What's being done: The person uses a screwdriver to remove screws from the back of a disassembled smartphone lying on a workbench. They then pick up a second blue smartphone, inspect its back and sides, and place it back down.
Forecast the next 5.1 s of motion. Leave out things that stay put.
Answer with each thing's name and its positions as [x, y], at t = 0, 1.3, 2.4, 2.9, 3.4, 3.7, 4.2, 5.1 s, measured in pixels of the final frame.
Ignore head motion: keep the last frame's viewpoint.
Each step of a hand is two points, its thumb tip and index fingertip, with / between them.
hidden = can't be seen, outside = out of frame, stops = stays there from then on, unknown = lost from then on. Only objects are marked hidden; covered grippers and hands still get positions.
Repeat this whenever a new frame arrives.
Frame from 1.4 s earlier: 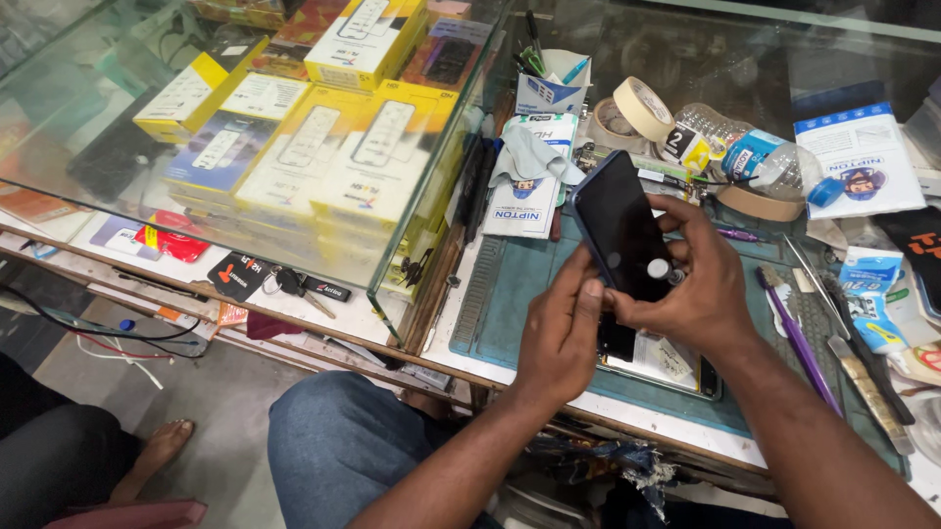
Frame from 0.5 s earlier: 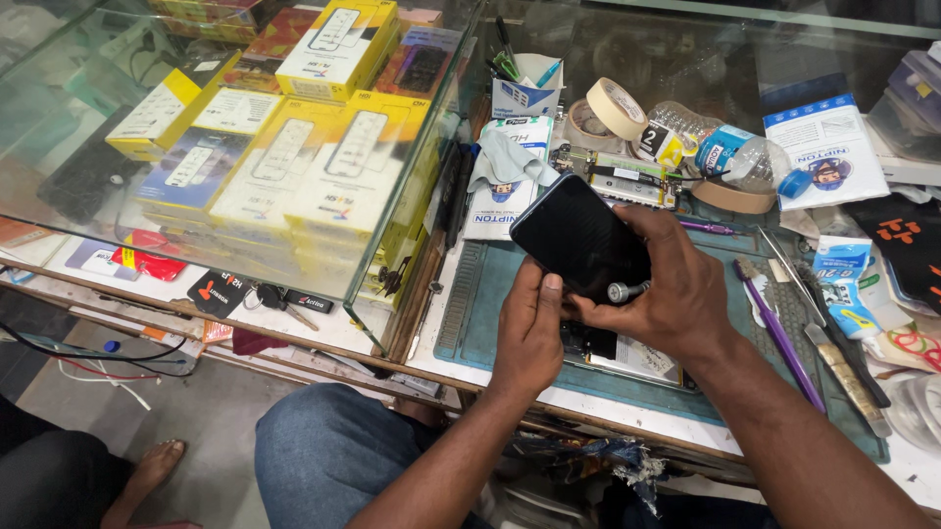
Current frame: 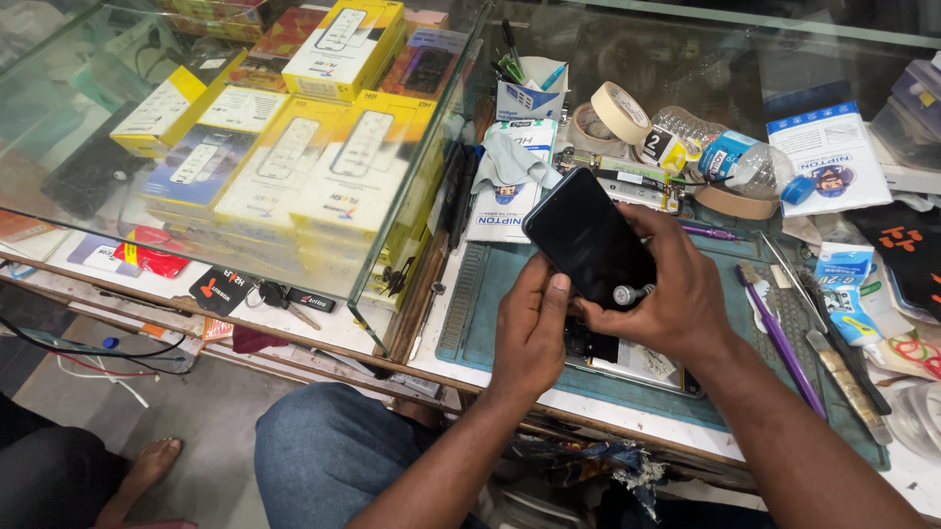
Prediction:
blue smartphone: [590, 240] [588, 245] [631, 291] [638, 289] [589, 272] [591, 245] [587, 249] [619, 291]
small gray screwdriver: [631, 295] hidden [661, 278] [663, 277] [651, 279] [636, 281] [630, 290] hidden
left hand: [560, 274]/[573, 247] [528, 255]/[521, 208] [549, 246]/[555, 234] [559, 240]/[566, 230] [539, 243]/[536, 201] [525, 237]/[532, 214] [521, 235]/[531, 224] [536, 239]/[542, 218]
right hand: [580, 307]/[625, 209] [583, 311]/[609, 210] [682, 295]/[581, 307] [684, 300]/[584, 302] [614, 330]/[593, 246] [592, 314]/[619, 213] [590, 315]/[618, 214] [662, 284]/[598, 322]

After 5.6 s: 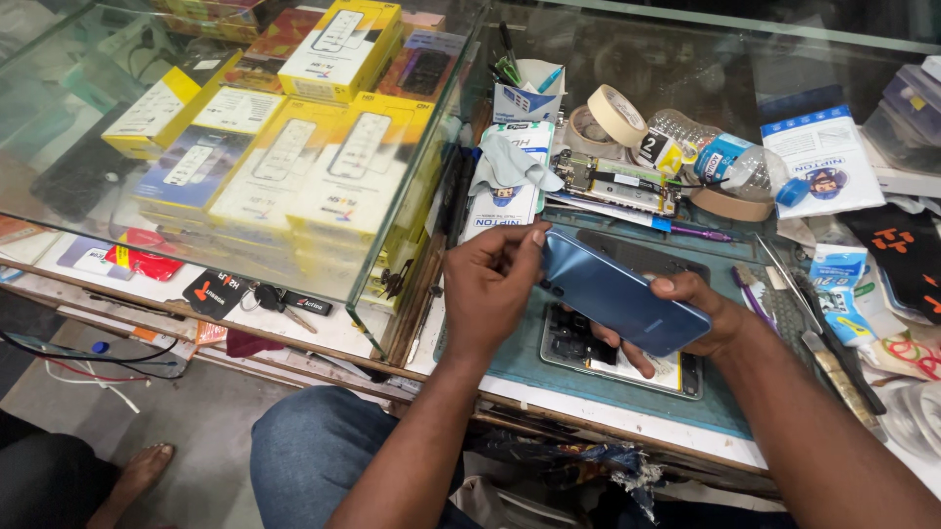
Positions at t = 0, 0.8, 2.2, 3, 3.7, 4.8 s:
blue smartphone: [623, 291] [623, 296] [591, 264] [594, 254] [606, 247] [619, 299]
left hand: [540, 236]/[547, 225] [540, 243]/[553, 236] [548, 250]/[550, 201] [533, 244]/[552, 230] [568, 268]/[555, 249] [556, 252]/[566, 233]
right hand: [664, 281]/[595, 320] [668, 301]/[598, 321] [609, 333]/[599, 236] [603, 320]/[615, 215] [606, 323]/[621, 212] [660, 338]/[585, 287]

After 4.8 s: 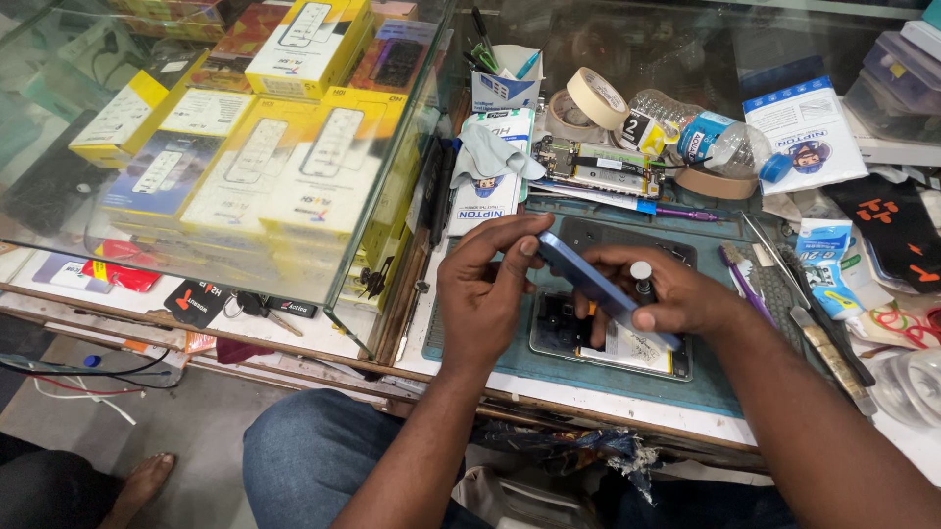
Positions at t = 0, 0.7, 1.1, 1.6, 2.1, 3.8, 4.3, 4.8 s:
blue smartphone: [600, 287] [619, 283] [625, 274] [622, 266] [614, 272] hidden hidden hidden
small gray screwdriver: [643, 278] [647, 268] [647, 267] [647, 266] [647, 264] [647, 200] stops
left hand: [533, 241]/[543, 221] [533, 239]/[542, 239] [531, 238]/[544, 231] [578, 275]/[543, 210] [572, 275]/[539, 200] unknown
right hand: [642, 324]/[568, 275] [672, 286]/[587, 307] [678, 263]/[583, 283] [687, 260]/[592, 285] [665, 301]/[584, 276] [644, 228]/[649, 212] [645, 220]/[654, 213] [647, 215]/[650, 204]

